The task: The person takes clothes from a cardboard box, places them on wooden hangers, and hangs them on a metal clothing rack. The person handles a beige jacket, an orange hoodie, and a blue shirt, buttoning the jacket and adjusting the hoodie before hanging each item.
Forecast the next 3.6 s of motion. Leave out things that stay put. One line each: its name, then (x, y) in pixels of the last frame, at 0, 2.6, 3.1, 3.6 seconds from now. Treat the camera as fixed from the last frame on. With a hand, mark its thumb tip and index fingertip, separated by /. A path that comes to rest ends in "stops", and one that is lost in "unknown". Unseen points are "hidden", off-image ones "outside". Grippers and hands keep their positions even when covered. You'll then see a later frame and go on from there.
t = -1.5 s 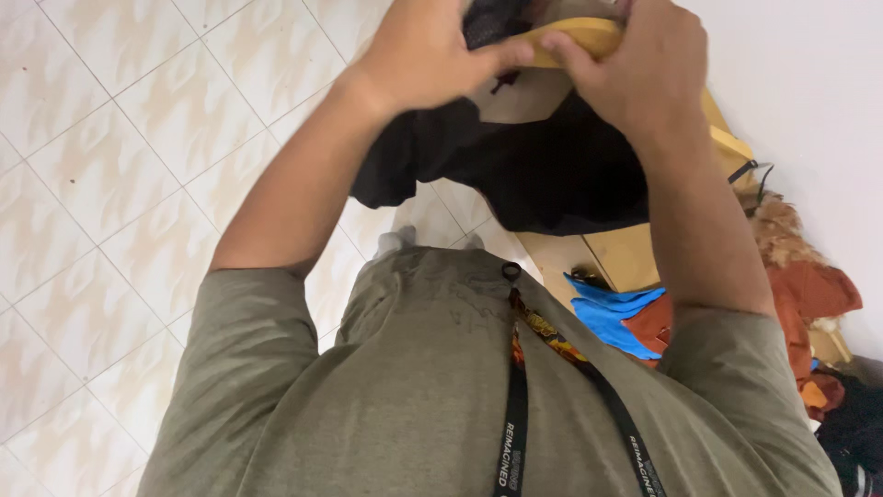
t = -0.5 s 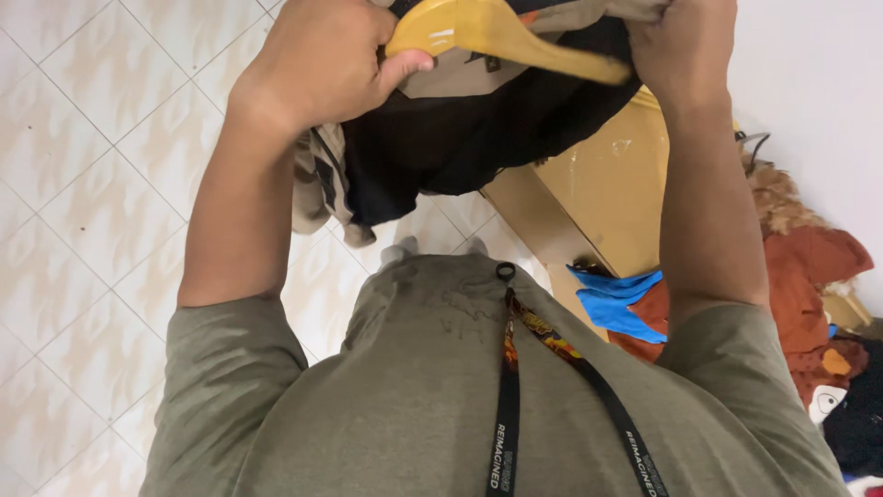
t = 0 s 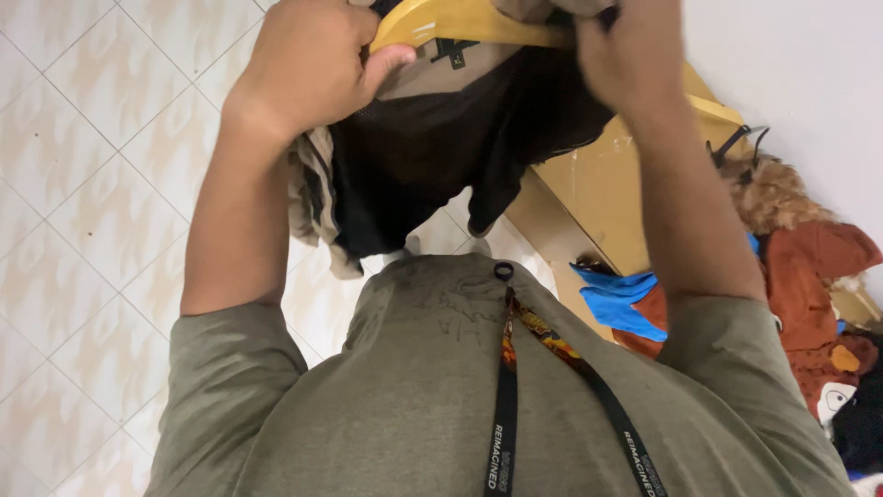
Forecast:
beige jacket with black lining: (441, 121) (402, 92) (420, 90) (438, 89)
wooden hanger: (455, 19) hidden hidden outside
right hand: (577, 23)/outside (499, 28)/(512, 14) (485, 125)/(495, 99) (530, 7)/outside

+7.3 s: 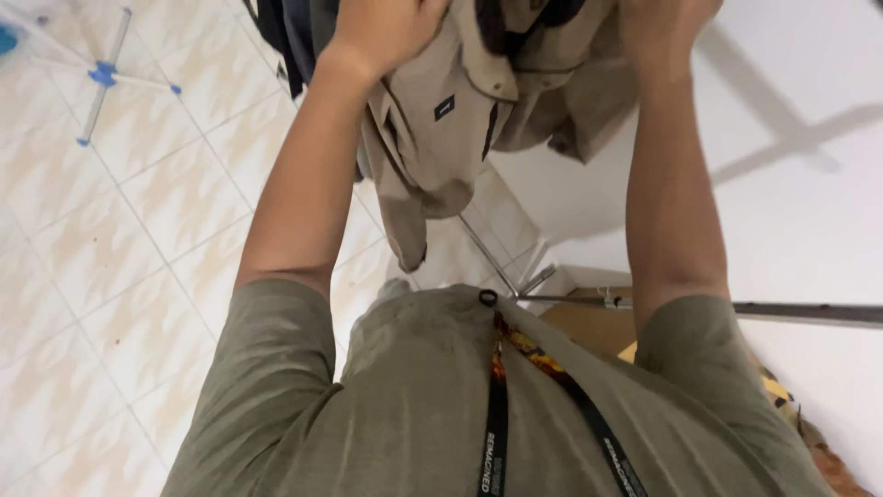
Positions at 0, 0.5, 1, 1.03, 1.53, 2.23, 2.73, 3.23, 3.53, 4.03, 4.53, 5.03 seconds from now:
beige jacket with black lining: hidden hidden (463, 92) (463, 92) (479, 123) (472, 178) (467, 207) (497, 285) (450, 256) (449, 262) (437, 247) (434, 259)

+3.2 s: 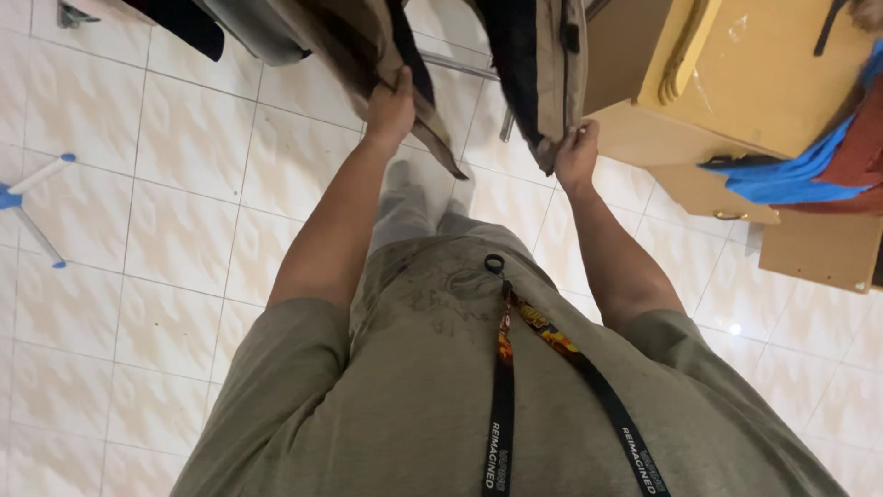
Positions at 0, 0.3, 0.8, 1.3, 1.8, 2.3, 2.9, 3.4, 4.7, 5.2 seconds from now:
beige jacket with black lining: (504, 48) (439, 51) (444, 54) (421, 41) (428, 59) (420, 66) (407, 68) (410, 71) (413, 64) (403, 66)
left hand: (410, 67)/(410, 89) (449, 42)/(457, 54) outside (490, 123)/(494, 118) (473, 139)/(469, 139) (483, 136)/(478, 144) (482, 132)/(481, 140) (481, 148)/(481, 155) (460, 141)/(452, 131) (446, 115)/(435, 119)
right hand: (570, 116)/(576, 110) (521, 135)/(540, 107) (496, 145)/(501, 159) (508, 152)/(519, 109) (522, 143)/(525, 137) (503, 143)/(509, 127) (492, 147)/(495, 136) (488, 148)/(489, 138) (477, 118)/(481, 122) (459, 111)/(465, 104)

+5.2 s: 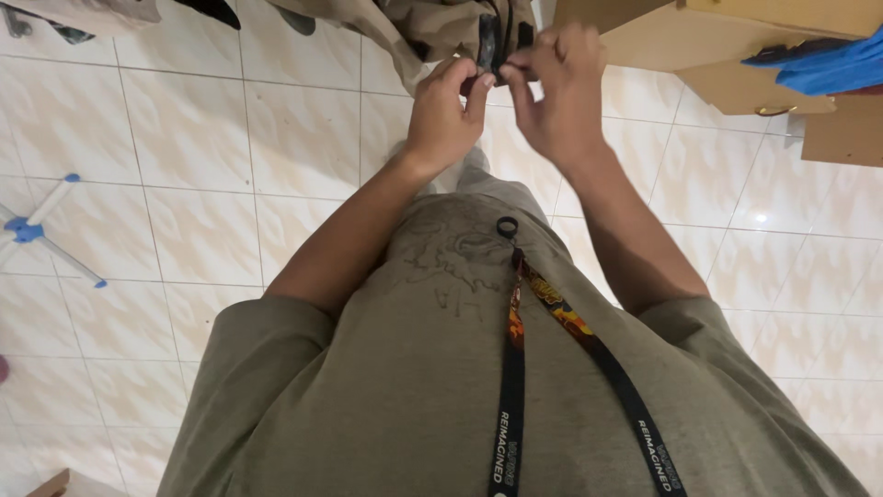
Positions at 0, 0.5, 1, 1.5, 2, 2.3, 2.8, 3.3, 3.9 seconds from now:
beige jacket with black lining: (435, 28) (420, 26) (419, 32) (418, 36) (411, 41) (423, 44) (440, 29) (437, 22) outside
left hand: (490, 75)/(476, 82) (471, 58)/(480, 67) (471, 70)/(469, 94) (467, 73)/(468, 91) (461, 82)/(463, 90) (471, 92)/(465, 113) (473, 135)/(466, 150) (461, 154)/(450, 164) (491, 15)/(489, 5)
right hand: (508, 70)/(518, 62) (495, 40)/(499, 33) (488, 51)/(495, 45) (482, 59)/(492, 55) (471, 66)/(478, 62) (480, 24)/(490, 21) outside outside (493, 21)/(498, 9)

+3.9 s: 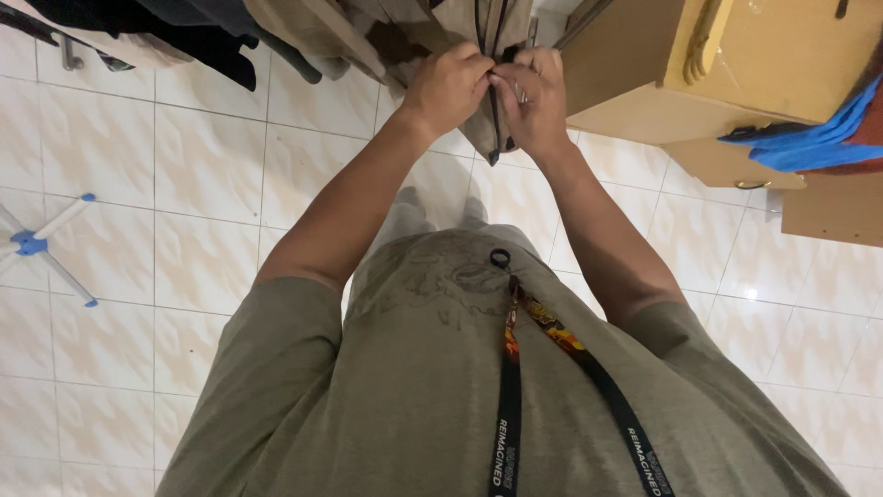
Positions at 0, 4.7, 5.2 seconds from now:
beige jacket with black lining: (428, 39) outside outside
right hand: (494, 79)/(498, 70) outside outside

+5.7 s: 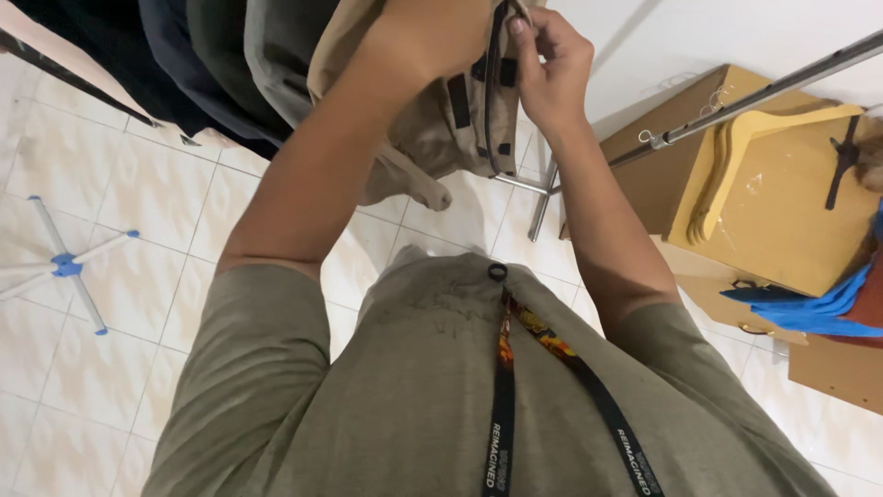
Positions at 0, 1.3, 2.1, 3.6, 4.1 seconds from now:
beige jacket with black lining: (439, 110) (424, 107) (416, 105) (396, 127) (388, 124)
left hand: (483, 20)/(481, 12) (487, 33)/(478, 34) (459, 70)/(454, 71) (440, 93)/(445, 106) (454, 149)/(452, 145)
right hand: (518, 24)/(516, 16) (495, 72)/(499, 64) (492, 84)/(496, 86) (453, 148)/(451, 119) (437, 168)/(444, 133)

